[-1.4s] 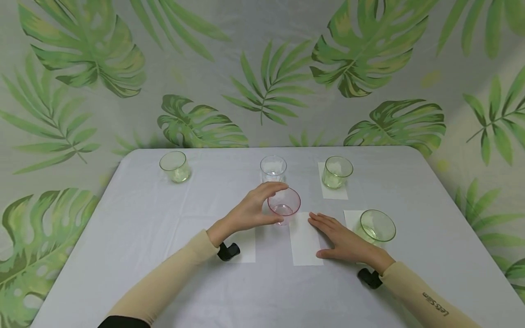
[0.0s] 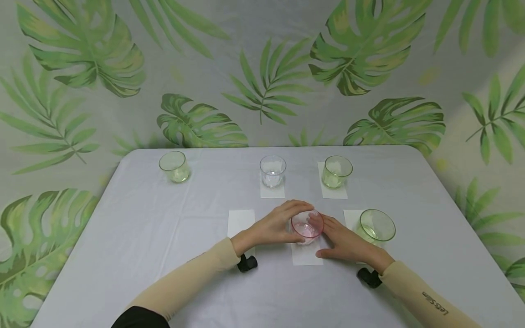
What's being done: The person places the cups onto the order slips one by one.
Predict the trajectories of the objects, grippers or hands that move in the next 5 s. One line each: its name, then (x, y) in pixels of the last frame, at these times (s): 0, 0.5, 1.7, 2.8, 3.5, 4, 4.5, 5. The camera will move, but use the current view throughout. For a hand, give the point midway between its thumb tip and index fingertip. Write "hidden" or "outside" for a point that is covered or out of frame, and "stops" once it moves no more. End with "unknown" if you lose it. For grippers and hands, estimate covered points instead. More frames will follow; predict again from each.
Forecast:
left hand: (312, 224) (312, 223) (260, 193) (187, 166) (180, 161) stops
right hand: (316, 234) (315, 231) (315, 221) (268, 224) (246, 233) unknown

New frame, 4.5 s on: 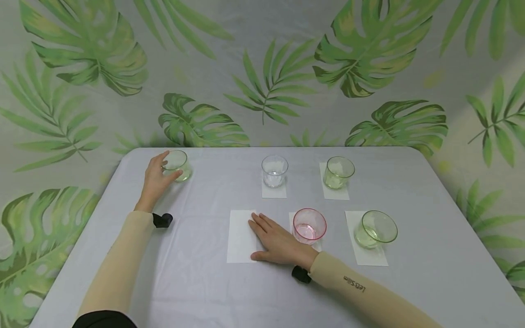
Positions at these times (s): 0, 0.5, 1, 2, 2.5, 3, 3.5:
green transparent cup: (176, 165) (178, 168) (186, 175) (212, 198) (225, 211) (235, 224) (238, 228)
left hand: (180, 161) (181, 164) (190, 171) (216, 194) (229, 207) (238, 220) (242, 224)

